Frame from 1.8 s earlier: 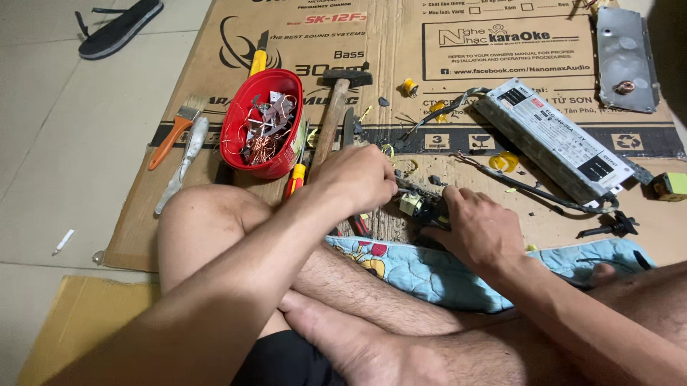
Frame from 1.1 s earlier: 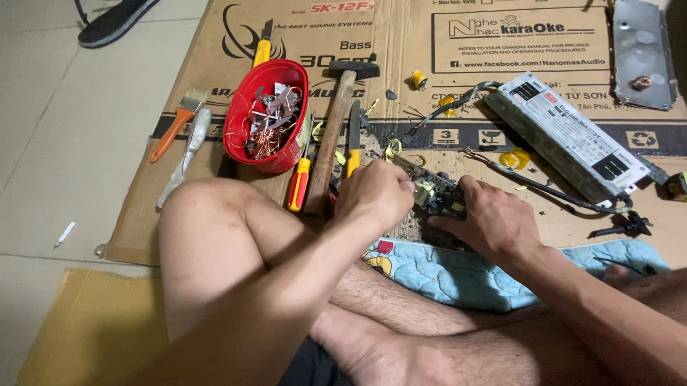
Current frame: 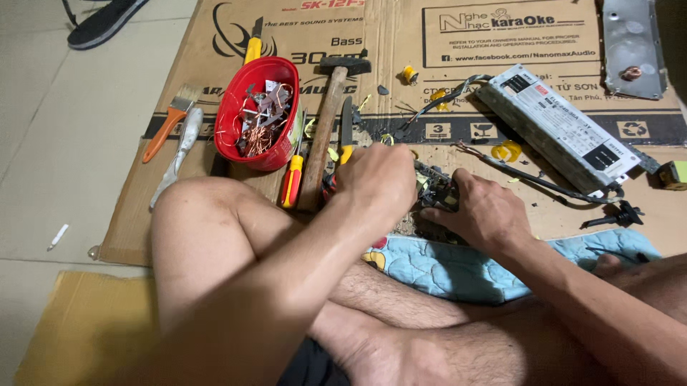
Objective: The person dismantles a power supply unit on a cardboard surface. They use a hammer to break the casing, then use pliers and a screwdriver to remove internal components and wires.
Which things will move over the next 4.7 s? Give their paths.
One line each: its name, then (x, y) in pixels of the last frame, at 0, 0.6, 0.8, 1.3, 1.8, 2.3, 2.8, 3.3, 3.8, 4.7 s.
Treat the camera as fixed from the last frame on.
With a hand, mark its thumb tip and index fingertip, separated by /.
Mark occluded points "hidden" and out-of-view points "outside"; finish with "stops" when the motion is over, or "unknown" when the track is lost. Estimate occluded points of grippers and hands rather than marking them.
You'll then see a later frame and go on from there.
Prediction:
left hand: (396, 187)/(400, 192) (404, 180)/(410, 186) (405, 183)/(408, 186) (403, 177)/(410, 183) (398, 181)/(404, 188) (420, 161)/(410, 156) (409, 180)/(410, 194) (407, 167)/(411, 177) (407, 162)/(404, 169) (412, 208)/(413, 214)

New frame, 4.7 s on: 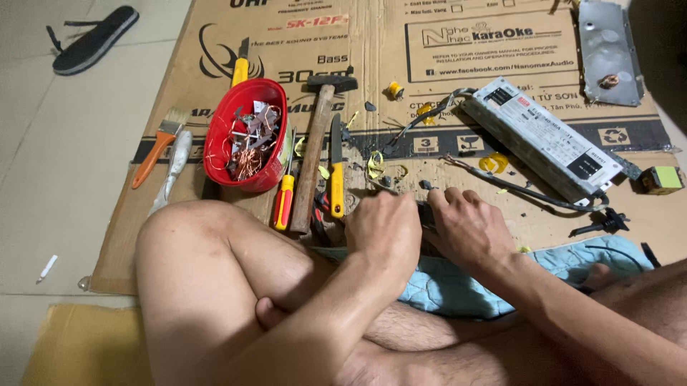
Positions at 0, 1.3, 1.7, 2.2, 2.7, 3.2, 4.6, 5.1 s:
circuit board with black cable: (425, 212) (429, 214) (424, 198) (444, 171) (459, 184) (466, 167) (478, 154) (480, 155)
small yellow-taped transformer: (393, 204) (393, 204) (393, 204) (393, 204) (411, 196) (420, 198) (436, 176) (436, 176)
orange-handled screwdriver: hidden hidden (385, 215) (375, 215) hidden hidden (386, 273) (386, 273)
red and black pliers: (321, 209) (321, 209) (321, 209) (321, 209) (321, 209) (321, 209) (321, 209) (309, 195)
left hand: (403, 224)/(404, 229) (404, 221)/(410, 229) (392, 238)/(395, 230) (379, 227)/(379, 212) (432, 203)/(389, 170) (407, 200)/(400, 187) (322, 201)/(323, 182) (347, 224)/(311, 194)
right hand: (424, 235)/(442, 212) (426, 234)/(439, 212) (420, 225)/(454, 202) (443, 197)/(473, 163) (456, 212)/(490, 198) (464, 197)/(503, 192) (470, 188)/(518, 181) (470, 186)/(520, 184)

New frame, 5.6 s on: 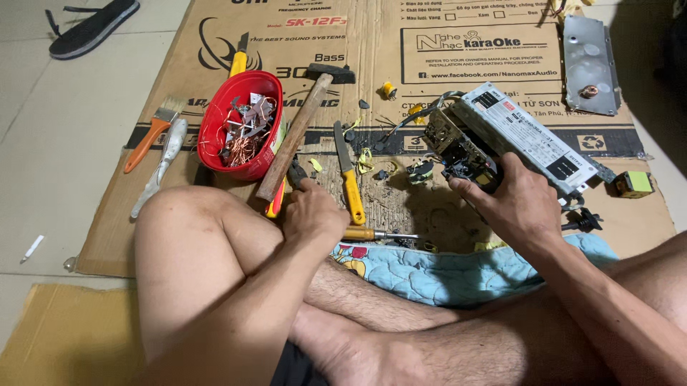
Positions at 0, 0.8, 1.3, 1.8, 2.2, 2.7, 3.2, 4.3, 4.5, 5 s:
circuit board with black cable: (463, 152) (467, 150) (472, 151) (469, 164) (467, 170) (467, 169) (450, 181) (479, 156) (474, 169) (478, 177)
red and black pliers: (297, 176) (327, 181) (422, 222) (449, 211) (447, 208) (440, 188) (417, 201) (422, 187) (408, 192) (316, 160)
left hand: (342, 218)/(311, 191) (340, 205)/(336, 209) (433, 260)/(444, 235) (463, 239)/(478, 231) (452, 223)/(481, 225) (434, 184)/(467, 195) (421, 202)/(450, 207) (438, 185)/(446, 200) (426, 198)/(421, 209) (328, 193)/(301, 167)
right hand: (453, 181)/(501, 180) (457, 176)/(499, 177) (462, 184)/(507, 180) (463, 196)/(508, 181) (465, 204)/(502, 179) (477, 198)/(500, 174) (457, 213)/(485, 183) (462, 168)/(490, 192) (474, 168)/(506, 184) (421, 177)/(433, 152)

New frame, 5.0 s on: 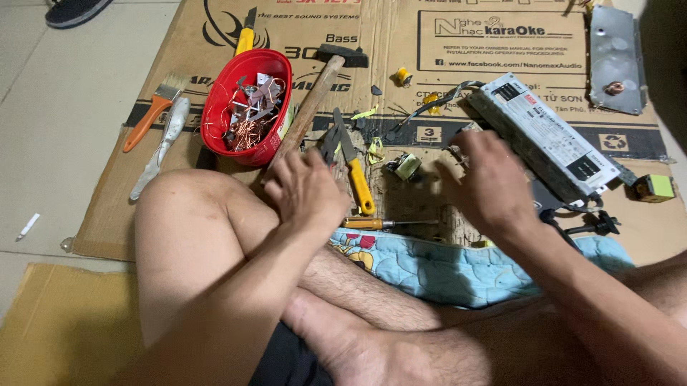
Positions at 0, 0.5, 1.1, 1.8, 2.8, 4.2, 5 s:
small yellow-taped transformer: (405, 166) (436, 175) (441, 204) (431, 190) (432, 207) (434, 201) (435, 202)
orange-handled screwdriver: (378, 224) (391, 214) (435, 192) hidden hidden hidden (427, 221)
red and black pliers: (327, 148) (318, 168) stops
left hand: (338, 183)/(311, 154) (384, 225)/(381, 216) (441, 186)/(429, 178) (414, 176)/(419, 181) (417, 197)/(410, 202) (356, 212)/(344, 192) (422, 237)/(421, 227)
right hand: (437, 171)/(451, 145) (429, 174)/(439, 169) (434, 188)/(439, 184) (439, 183)/(425, 202) (439, 189)/(433, 209) (440, 191)/(437, 200) (436, 203)/(441, 208)

